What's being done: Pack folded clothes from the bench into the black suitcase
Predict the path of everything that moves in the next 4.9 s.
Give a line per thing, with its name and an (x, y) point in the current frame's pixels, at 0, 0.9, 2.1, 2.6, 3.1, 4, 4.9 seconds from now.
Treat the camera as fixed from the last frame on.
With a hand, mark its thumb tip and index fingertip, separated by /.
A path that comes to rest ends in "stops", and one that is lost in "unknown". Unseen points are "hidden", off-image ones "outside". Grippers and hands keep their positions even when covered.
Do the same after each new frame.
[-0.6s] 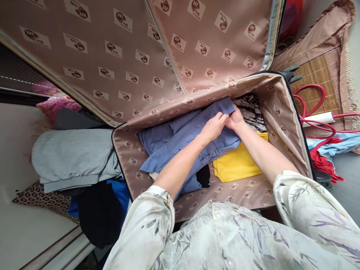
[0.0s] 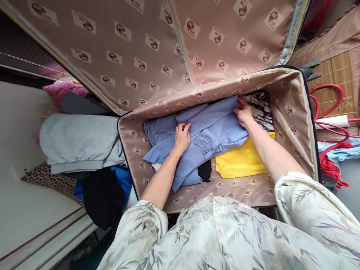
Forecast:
lavender-blue garment with white label: (202, 137) (196, 140) (195, 143) (194, 141) (196, 140) (194, 141) (194, 144)
left hand: (187, 133)/(190, 126) (187, 170)/(182, 162) (228, 151)/(230, 150) (219, 146)/(219, 139) (187, 161)/(183, 158) (187, 162)/(192, 159) (178, 159)/(176, 152)
right hand: (230, 108)/(234, 100) (228, 146)/(229, 142) (255, 141)/(253, 142) (242, 122)/(241, 121) (210, 143)/(211, 135) (206, 137)/(208, 131) (208, 152)/(204, 154)

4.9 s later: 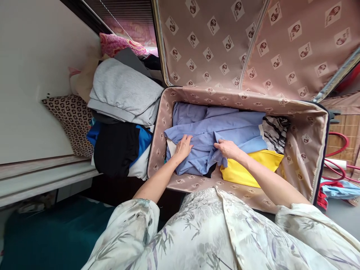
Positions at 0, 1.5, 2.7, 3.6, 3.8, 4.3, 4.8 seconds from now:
left hand: (192, 145)/(193, 138) (186, 131)/(185, 130) (191, 148)/(187, 143) (180, 162)/(181, 158) (176, 160)/(179, 154) stops
right hand: (223, 149)/(218, 150) (258, 120)/(257, 114) (234, 124)/(235, 123) (254, 144)/(253, 144) (254, 144)/(252, 144) (231, 141)/(229, 139) (222, 122)/(220, 119)

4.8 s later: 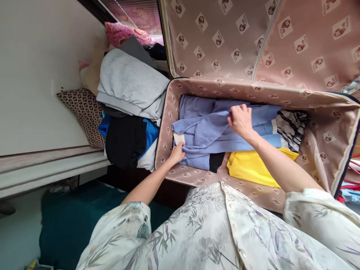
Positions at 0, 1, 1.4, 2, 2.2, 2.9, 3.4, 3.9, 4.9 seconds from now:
lavender-blue garment with white label: (224, 130) (226, 132) (227, 132) (223, 130) (222, 131) (223, 128) (221, 129) (221, 128) (211, 131)
left hand: (184, 153)/(186, 147) (180, 147)/(181, 145) (183, 155)/(181, 149) (180, 135)/(183, 134) (185, 133)/(187, 125) (216, 141)/(219, 132) (249, 139)/(251, 134) (253, 137)/(254, 129) (213, 132)/(213, 129)
right hand: (230, 116)/(228, 113) (261, 127)/(260, 124) (266, 135)/(263, 127) (255, 118)/(258, 110) (253, 118)/(260, 107) (275, 131)/(280, 128) (266, 133)/(272, 133) (265, 134)/(268, 131) (217, 147)/(218, 129)

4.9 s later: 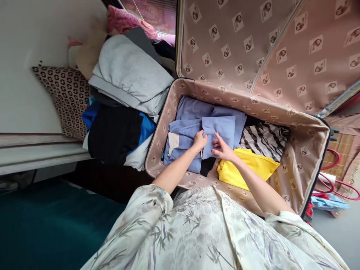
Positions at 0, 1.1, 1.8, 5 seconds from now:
left hand: (208, 136)/(209, 133) (200, 159)/(200, 154) (203, 131)/(204, 126) (190, 140)/(191, 134)
right hand: (212, 151)/(214, 134) (231, 159)/(230, 145) (225, 130)/(222, 118) (204, 142)/(206, 142)

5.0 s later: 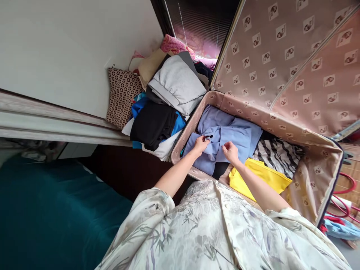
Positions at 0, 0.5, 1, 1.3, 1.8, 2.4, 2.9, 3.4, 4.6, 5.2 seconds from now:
lavender-blue garment with white label: (225, 143) (227, 143) (231, 140) (233, 140) stops
left hand: (209, 141)/(211, 137) (212, 141)/(212, 137) (224, 145)/(224, 143) (228, 149)/(228, 148) (227, 152)/(226, 148) (224, 152)/(228, 151) (229, 149)/(230, 147) unknown
right hand: (221, 146)/(222, 146) (226, 151)/(227, 151) (228, 146)/(229, 149) (234, 148)/(235, 149) (233, 149)/(234, 150) (234, 141)/(231, 138) (231, 134)/(230, 136) (229, 135)/(228, 136) (231, 161)/(230, 158) (227, 163)/(225, 165)

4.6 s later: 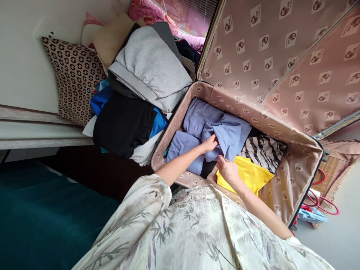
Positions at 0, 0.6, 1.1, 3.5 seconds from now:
left hand: (219, 142)/(222, 137) (218, 148)/(223, 142) (218, 148)/(222, 146) (220, 154)/(222, 154)
right hand: (219, 162)/(219, 159) (215, 164)/(213, 166) (222, 152)/(222, 153) (219, 150)/(222, 153)

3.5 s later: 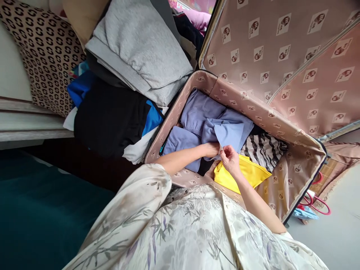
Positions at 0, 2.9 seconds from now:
right hand: (219, 150)/(222, 152) (221, 134)/(219, 133)

